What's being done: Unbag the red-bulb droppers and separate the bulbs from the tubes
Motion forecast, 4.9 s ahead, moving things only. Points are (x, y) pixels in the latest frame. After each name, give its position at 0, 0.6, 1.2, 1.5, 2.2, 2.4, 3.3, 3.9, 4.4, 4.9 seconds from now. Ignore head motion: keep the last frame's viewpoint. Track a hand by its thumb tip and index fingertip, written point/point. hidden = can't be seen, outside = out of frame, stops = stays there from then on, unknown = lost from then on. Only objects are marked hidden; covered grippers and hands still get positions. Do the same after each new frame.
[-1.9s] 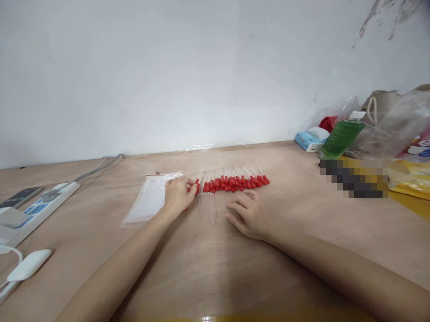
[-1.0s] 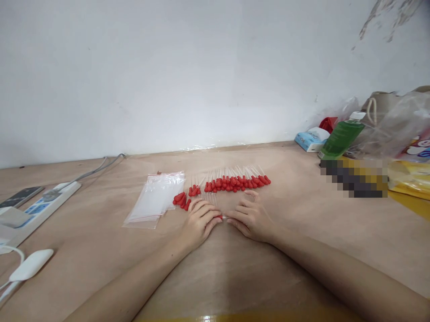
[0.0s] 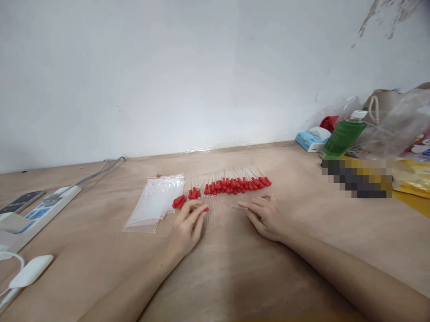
red rubber bulb: (205, 209) (183, 204) hidden hidden hidden hidden hidden hidden hidden hidden
clear glass tube: (241, 207) (232, 204) (219, 212) hidden hidden hidden hidden hidden hidden hidden
red rubber bulb: (190, 194) (190, 194) (190, 194) (189, 194) (217, 221) (219, 226) (175, 193) hidden hidden hidden
clear glass tube: (191, 182) (191, 182) hidden hidden (233, 221) (235, 228) (231, 205) (223, 213) hidden hidden
red rubber bulb: (194, 192) (194, 192) (194, 192) (194, 192) (194, 192) (194, 192) (194, 192) (194, 192) (185, 190) (205, 216)
clear glass tube: hidden hidden hidden hidden (192, 183) (192, 183) (192, 183) (192, 183) (188, 173) (223, 213)
left hand: (201, 216)/(208, 207) (186, 207)/(186, 208) (197, 195)/(193, 197) (192, 192)/(190, 196) (219, 223)/(220, 217) (223, 228)/(220, 226) (175, 193)/(172, 195) (190, 187)/(185, 192) (187, 182)/(185, 188) (209, 216)/(208, 210)
right hand: (249, 210)/(240, 206) (235, 206)/(235, 211) (213, 220)/(220, 210) (229, 208)/(228, 204) (234, 221)/(230, 219) (233, 225)/(233, 226) (233, 204)/(234, 208) (220, 225)/(221, 210) (228, 218)/(230, 207) (229, 219)/(226, 199)

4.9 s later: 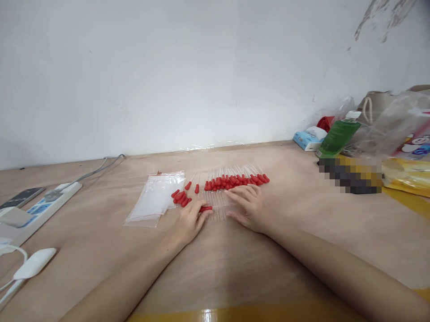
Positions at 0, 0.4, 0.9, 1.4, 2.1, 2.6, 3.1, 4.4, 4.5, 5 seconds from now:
red rubber bulb: (206, 208) (214, 215) (201, 210) (173, 185) hidden hidden hidden hidden hidden hidden
clear glass tube: (223, 207) (230, 215) (238, 211) (237, 200) (225, 208) hidden hidden hidden hidden hidden
red rubber bulb: (188, 186) (188, 186) (188, 186) (188, 186) (187, 186) (204, 206) (212, 217) hidden hidden hidden
clear glass tube: (193, 175) (193, 175) (193, 175) (193, 175) (209, 191) (222, 204) (228, 217) (230, 207) (228, 209) hidden
red rubber bulb: (197, 189) (197, 189) (197, 189) (197, 189) (197, 189) (197, 189) (197, 189) (197, 189) (198, 190) (192, 178)
clear glass tube: (199, 177) (199, 177) (199, 177) (199, 177) (199, 177) (199, 177) (199, 177) (199, 177) (199, 175) (200, 162)
left hand: (209, 211)/(209, 206) (217, 217)/(214, 216) (203, 213)/(202, 216) (174, 186)/(172, 184) (191, 184)/(185, 186) (204, 202)/(202, 202) (214, 219)/(216, 216) (195, 185)/(190, 188) (198, 187)/(192, 191) (190, 179)/(189, 181)
right hand: (228, 214)/(226, 194) (230, 214)/(227, 216) (239, 210)/(243, 218) (242, 201)/(239, 202) (225, 210)/(226, 203) (236, 208)/(242, 182) (232, 217)/(231, 217) (231, 205)/(233, 203) (229, 207)/(232, 206) (234, 203)/(230, 197)

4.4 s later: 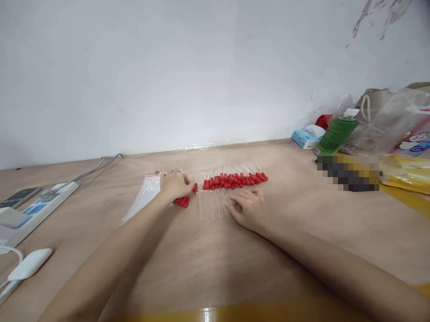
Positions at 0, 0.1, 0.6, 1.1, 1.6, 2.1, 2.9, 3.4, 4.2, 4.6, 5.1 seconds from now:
red rubber bulb: (196, 188) (195, 189) (189, 176) (215, 210) (218, 217) (201, 197) (176, 189) hidden hidden hidden hidden
clear glass tube: (198, 176) (198, 174) (198, 160) (229, 211) (232, 217) (237, 197) (227, 205) hidden hidden hidden hidden
red rubber bulb: hidden hidden (205, 185) (205, 185) (205, 185) (205, 185) (205, 185) (205, 183) (219, 210) (220, 218) (221, 220)
left hand: (193, 184)/(188, 187) (196, 186)/(190, 190) (188, 178)/(186, 180) (213, 213)/(216, 210) (213, 217)/(216, 217) (194, 200)/(202, 194) (188, 184)/(187, 184) (210, 184)/(208, 184) (217, 216)/(220, 208) (219, 218)/(217, 218) (215, 221)/(219, 220)
right hand: (229, 203)/(231, 202) (227, 206)/(230, 204) (232, 202)/(228, 195) (231, 215)/(225, 208) (234, 217)/(230, 215) (244, 200)/(237, 197) (226, 207)/(228, 200) (228, 208)/(227, 199) (235, 212)/(230, 208) (236, 216)/(233, 216) (241, 216)/(239, 218)

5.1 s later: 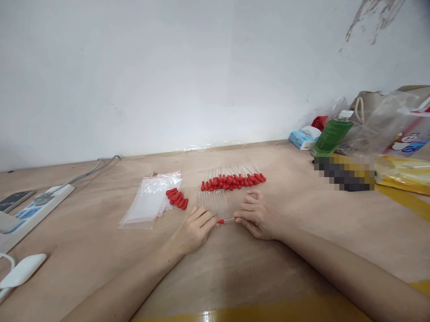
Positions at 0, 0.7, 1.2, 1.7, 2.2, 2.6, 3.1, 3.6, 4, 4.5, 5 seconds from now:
red rubber bulb: (220, 222) (169, 191) hidden hidden hidden hidden hidden hidden hidden hidden hidden
clear glass tube: (234, 219) (239, 195) (229, 207) hidden hidden hidden hidden hidden hidden hidden hidden
red rubber bulb: (203, 186) (203, 186) (203, 187) (203, 187) (217, 216) (220, 223) (187, 193) (180, 193) hidden hidden hidden
clear glass tube: hidden hidden hidden (218, 179) (234, 216) (235, 223) (243, 195) (242, 197) (236, 204) hidden hidden
left hand: (214, 223)/(218, 221) (176, 190)/(174, 191) (218, 185)/(216, 182) (207, 189)/(208, 186) (219, 220)/(222, 211) (218, 225)/(220, 224) (185, 199)/(190, 193) (181, 199)/(184, 198) (183, 203)/(184, 198) (207, 192)/(209, 188) (223, 177)/(220, 176)
right hand: (240, 217)/(238, 220) (241, 195)/(236, 194) (225, 213)/(229, 201) (239, 199)/(240, 186) (232, 217)/(227, 215) (234, 222)/(230, 222) (251, 197)/(243, 194) (249, 199)/(247, 201) (241, 200)/(238, 200) (227, 212)/(233, 206) (230, 201)/(231, 198)

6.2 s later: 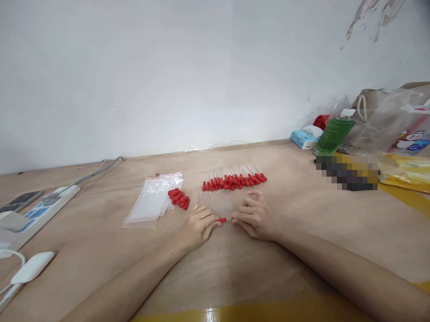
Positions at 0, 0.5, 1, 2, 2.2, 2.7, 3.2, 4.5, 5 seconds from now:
red rubber bulb: (222, 220) (215, 218) (171, 181) (170, 190) (170, 190) (170, 190) (170, 190) hidden hidden
clear glass tube: (236, 219) (239, 214) (245, 195) (234, 207) hidden hidden hidden hidden hidden
red rubber bulb: (204, 187) (204, 187) (204, 187) (203, 186) (199, 173) (220, 213) (225, 219) (196, 194) (165, 188)
clear glass tube: hidden hidden hidden hidden (205, 159) (235, 213) (238, 219) (244, 193) (238, 200)
left hand: (219, 222)/(221, 223) (214, 221)/(217, 224) (170, 181)/(168, 179) (205, 183)/(201, 187) (200, 178)/(197, 182) (219, 215)/(220, 212) (217, 219)/(222, 221) (191, 199)/(196, 192) (173, 187)/(170, 188)
right hand: (235, 219)/(232, 219) (244, 214)/(237, 213) (251, 197)/(248, 197) (229, 211)/(232, 202) (240, 198)/(240, 188) (234, 215)/(230, 210) (238, 220)/(232, 219) (251, 196)/(244, 193) (242, 201)/(239, 200)

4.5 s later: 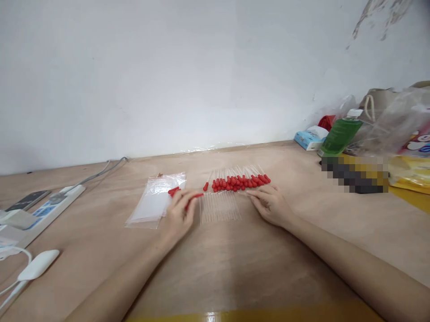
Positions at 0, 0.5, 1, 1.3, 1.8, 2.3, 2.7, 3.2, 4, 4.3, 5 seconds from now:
red rubber bulb: (199, 195) (167, 189) hidden hidden hidden hidden hidden hidden hidden hidden hidden
clear glass tube: (247, 194) (241, 202) (237, 209) hidden hidden hidden hidden hidden hidden hidden hidden
red rubber bulb: (206, 187) (206, 187) (206, 187) (207, 187) (213, 196) (224, 213) (226, 219) (172, 178) hidden hidden hidden
clear glass tube: (210, 176) (210, 176) (210, 176) (211, 175) (230, 195) (238, 213) (241, 218) (252, 194) (243, 206) hidden hidden
red-bulb glass dropper: hidden hidden hidden hidden hidden (215, 185) (215, 185) (215, 185) (215, 185) (215, 185) (221, 196)
left hand: (193, 200)/(199, 193) (176, 187)/(173, 188) (202, 183)/(199, 185) (211, 184)/(205, 188) (209, 197)/(212, 193) (224, 216)/(225, 211) (223, 219)/(223, 221) (173, 182)/(175, 177) (205, 186)/(205, 183) (216, 181)/(214, 179) (212, 199)/(215, 192)
right hand: (254, 198)/(247, 194) (245, 202)/(242, 201) (237, 212)/(240, 205) (235, 216)/(237, 204) (246, 206)/(251, 180) (239, 213)/(236, 212) (245, 217)/(238, 216) (256, 197)/(250, 193) (244, 204)/(242, 202) (241, 211)/(241, 205) (248, 207)/(250, 185)

